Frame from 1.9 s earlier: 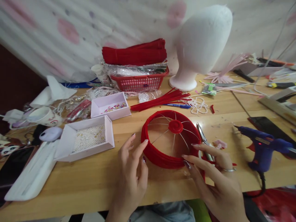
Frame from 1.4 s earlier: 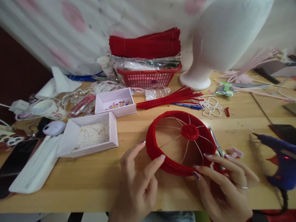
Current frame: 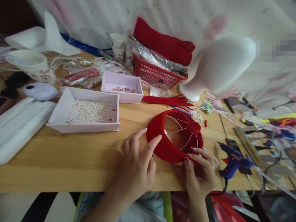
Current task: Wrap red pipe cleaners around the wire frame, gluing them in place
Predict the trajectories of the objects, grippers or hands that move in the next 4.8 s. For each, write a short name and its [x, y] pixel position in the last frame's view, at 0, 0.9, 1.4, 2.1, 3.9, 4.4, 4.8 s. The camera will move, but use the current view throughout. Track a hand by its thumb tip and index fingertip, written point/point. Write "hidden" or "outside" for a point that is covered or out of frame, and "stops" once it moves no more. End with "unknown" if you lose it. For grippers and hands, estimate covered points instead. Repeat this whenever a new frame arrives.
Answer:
long red pipe cleaner: hidden hidden hidden [207, 163] [214, 171] stops
left hand: [146, 154]/[160, 137] [151, 154]/[165, 135] [149, 147]/[165, 135] [152, 143]/[160, 135] [103, 129]/[90, 141] [201, 177]/[184, 173] [208, 190]/[197, 186]
right hand: [185, 157]/[187, 157] [186, 159]/[187, 156] [190, 162]/[182, 156] [190, 161]/[184, 156] [200, 181]/[189, 172] unknown

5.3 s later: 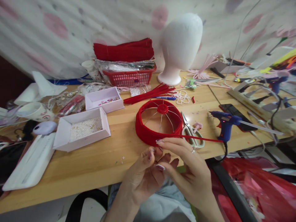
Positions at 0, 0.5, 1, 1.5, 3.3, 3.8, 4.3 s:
left hand: [153, 151]/[152, 151] [166, 159]/[166, 151] [169, 147]/[167, 141] [184, 167]/[180, 141] unknown
right hand: [160, 160]/[159, 146] [161, 157]/[153, 159] [185, 143]/[182, 142] [184, 138]/[180, 141] [270, 144]/[260, 144] outside [214, 155]/[222, 139]

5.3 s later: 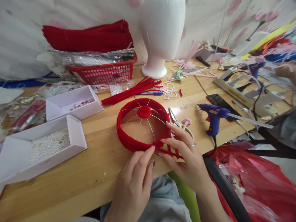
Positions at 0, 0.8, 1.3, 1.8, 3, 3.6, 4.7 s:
red wrapped round wire frame: [144, 125] [141, 120] [141, 125] [141, 126] [144, 123] stops
long red pipe cleaner: [169, 153] [169, 138] [159, 145] [160, 146] [157, 145] [160, 147] [113, 151]
left hand: [147, 163]/[154, 148] [141, 163]/[150, 153] [131, 165]/[136, 154] [129, 161]/[123, 140] [120, 151]/[128, 135] [121, 159]/[128, 143] [94, 176]/[104, 168]
right hand: [163, 149]/[162, 143] [161, 134]/[160, 136] [143, 147]/[138, 146] [149, 145]/[137, 146] [151, 143]/[139, 144] [150, 142]/[138, 142] [108, 184]/[101, 170]

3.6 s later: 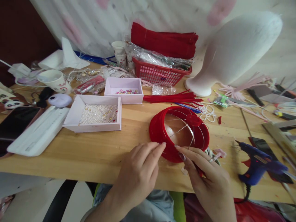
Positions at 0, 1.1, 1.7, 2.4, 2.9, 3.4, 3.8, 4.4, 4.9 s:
long red pipe cleaner: [194, 165] outside stops
left hand: [155, 157]/[166, 146] [150, 162]/[147, 158] [155, 156]/[159, 154] [151, 157]/[163, 161] [159, 167]/[164, 172] [179, 185]/[173, 181] [214, 207]/[227, 211] outside unknown
right hand: [185, 156]/[174, 150] [151, 174]/[153, 160] [207, 173]/[199, 177] [184, 173]/[177, 156] [202, 172]/[208, 170] [222, 182]/[223, 174] [235, 206]/[242, 205] outside/[242, 218] outside

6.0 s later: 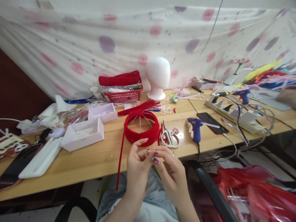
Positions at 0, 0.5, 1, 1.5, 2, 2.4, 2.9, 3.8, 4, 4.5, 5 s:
red wrapped round wire frame: [142, 128] [142, 128] [142, 128] [144, 127] [145, 126] [143, 126] [142, 124] [139, 124] stops
long red pipe cleaner: [120, 158] [120, 158] [120, 158] [118, 154] [115, 150] [118, 148] [124, 142] [125, 148] stops
left hand: [159, 150]/[146, 142] [163, 151]/[157, 150] [117, 141]/[114, 136] [124, 128]/[130, 125] [126, 127]/[129, 131] [127, 126]/[129, 130] [125, 126]/[129, 126] [123, 130]/[129, 132] [121, 128]/[126, 127] [114, 123]/[120, 123] [116, 118]/[120, 128]
right hand: [154, 158]/[146, 157] [164, 150]/[159, 158] unknown

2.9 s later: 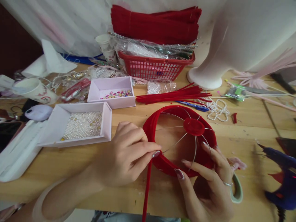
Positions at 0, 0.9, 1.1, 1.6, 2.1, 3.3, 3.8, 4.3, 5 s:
red wrapped round wire frame: [180, 141] [177, 141] [177, 141] [176, 141] [176, 146] [176, 146] [176, 146] [175, 145] [175, 143]
left hand: [152, 147]/[160, 149] [145, 149]/[156, 157] [143, 147]/[154, 148] [132, 140]/[144, 141] [146, 158]/[145, 171] unknown
right hand: [178, 167]/[182, 166] [176, 167]/[184, 164] [170, 169]/[182, 162] [171, 167]/[181, 156] [196, 215]/[226, 205] outside [231, 173]/[216, 162] [187, 157]/[208, 133] [185, 154]/[206, 131]

